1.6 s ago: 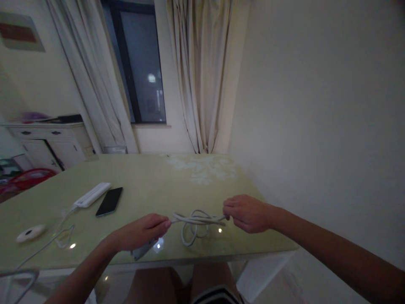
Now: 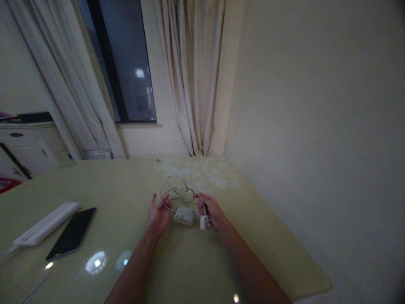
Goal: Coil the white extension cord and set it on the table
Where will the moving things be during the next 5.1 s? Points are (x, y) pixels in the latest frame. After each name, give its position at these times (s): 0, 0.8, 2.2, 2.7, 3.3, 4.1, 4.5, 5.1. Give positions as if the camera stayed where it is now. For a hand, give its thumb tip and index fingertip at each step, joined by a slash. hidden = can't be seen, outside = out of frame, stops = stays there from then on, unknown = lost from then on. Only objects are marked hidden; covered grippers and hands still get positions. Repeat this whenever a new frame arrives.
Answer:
white extension cord: (181, 199) (182, 198) (189, 204) (189, 208) stops
left hand: (167, 196)/(161, 191) (161, 202)/(161, 201) (187, 213)/(188, 214) (189, 209)/(184, 207) (185, 205)/(187, 203) (196, 216)/(193, 212) (192, 210)/(191, 208) (192, 210)/(189, 209)
right hand: (200, 192)/(195, 194) (203, 204)/(199, 188) (187, 209)/(187, 215) (187, 215)/(187, 207) (196, 203)/(193, 199) (199, 193)/(193, 196) (199, 193)/(197, 189) (198, 197)/(203, 188)

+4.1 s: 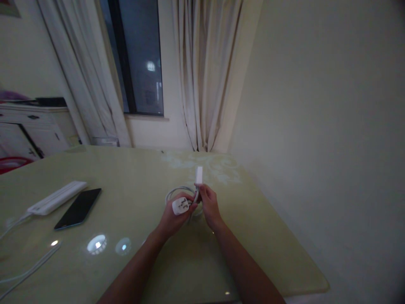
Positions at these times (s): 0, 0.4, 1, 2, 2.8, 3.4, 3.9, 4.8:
white extension cord: (189, 198) (189, 196) (188, 197) (189, 196) (188, 197) (189, 197) (185, 197) (187, 207)
left hand: (196, 206)/(193, 202) (193, 200)/(191, 198) (193, 200)/(189, 199) (191, 200)/(188, 198) (191, 200)/(187, 199) (191, 201)/(187, 199) (190, 200)/(188, 202) (181, 192)/(180, 199)
right hand: (201, 184)/(195, 188) (201, 185)/(199, 182) (199, 188)/(205, 181) (197, 191)/(200, 179) (196, 192)/(201, 178) (197, 192)/(202, 178) (188, 204)/(194, 181) (194, 197)/(194, 181)

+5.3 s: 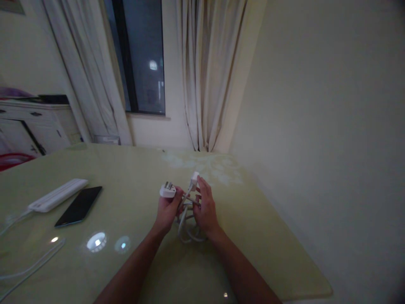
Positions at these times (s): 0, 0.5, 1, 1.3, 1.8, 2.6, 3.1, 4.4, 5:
left hand: (183, 190)/(181, 195) (192, 199)/(187, 194) (181, 189)/(180, 191) (175, 185)/(175, 189) (181, 191)/(179, 190) (186, 193)/(184, 186) (183, 191)/(186, 189) (173, 187)/(178, 189) (177, 187)/(180, 186)
right hand: (198, 204)/(197, 179) (197, 198)/(206, 178) (193, 200)/(201, 179) (189, 197)/(199, 182) (190, 196)/(198, 185) (194, 194)/(196, 191) (197, 194)/(202, 197) (189, 204)/(187, 195) (194, 198)/(187, 193)

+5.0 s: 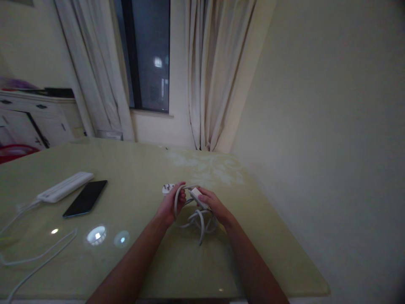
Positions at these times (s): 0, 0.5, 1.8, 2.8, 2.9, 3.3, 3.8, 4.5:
white extension cord: (192, 212) (193, 214) (196, 211) (196, 215) (195, 215) (190, 210) (184, 209) (139, 182)
left hand: (182, 184)/(184, 183) (184, 187)/(186, 186) (185, 188)/(182, 186) (187, 184)/(186, 193) (185, 183)/(185, 191) (174, 179)/(176, 185) (169, 179)/(170, 185) (151, 180)/(150, 176)
right hand: (198, 196)/(191, 191) (196, 199)/(195, 195) (209, 197)/(205, 196) (200, 197)/(198, 204) (202, 199)/(199, 205) (209, 203)/(207, 208) (204, 207)/(208, 211) (190, 204)/(190, 192)

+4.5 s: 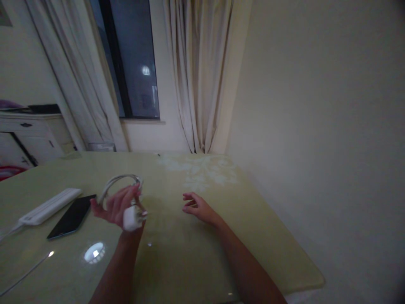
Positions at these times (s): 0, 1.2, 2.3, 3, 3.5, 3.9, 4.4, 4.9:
white extension cord: (127, 193) (139, 196) (138, 196) (135, 193) (140, 191) (145, 191) (158, 186) (170, 186)
left hand: (139, 189)/(138, 185) (161, 200)/(173, 192) (176, 198)/(172, 189) (168, 197)/(171, 189) (153, 193)/(145, 184) (147, 191)/(147, 188) (153, 186)/(150, 183) (163, 188)/(164, 186)
right hand: (183, 209)/(183, 196) (199, 187)/(197, 189) (192, 193)/(192, 196) (192, 195)/(191, 197) (192, 196)/(191, 197) (192, 197)/(190, 197) (191, 197)/(190, 197) (197, 185)/(200, 182)

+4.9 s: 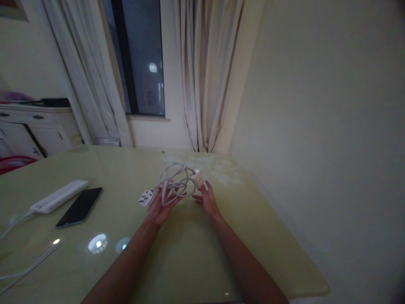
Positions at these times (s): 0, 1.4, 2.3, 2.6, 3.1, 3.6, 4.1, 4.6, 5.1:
white extension cord: (174, 183) (174, 188) (176, 192) (177, 192) (178, 190) (182, 195) (181, 200) (180, 198) (179, 195)
left hand: (167, 185)/(168, 183) (160, 182)/(164, 179) (168, 184)/(168, 188) (166, 186)/(170, 183) (158, 184)/(168, 175) (156, 184)/(172, 184) (159, 183)/(169, 189) (152, 182)/(168, 185) (151, 182)/(169, 181)
right hand: (201, 184)/(203, 181) (205, 185)/(205, 186) stops

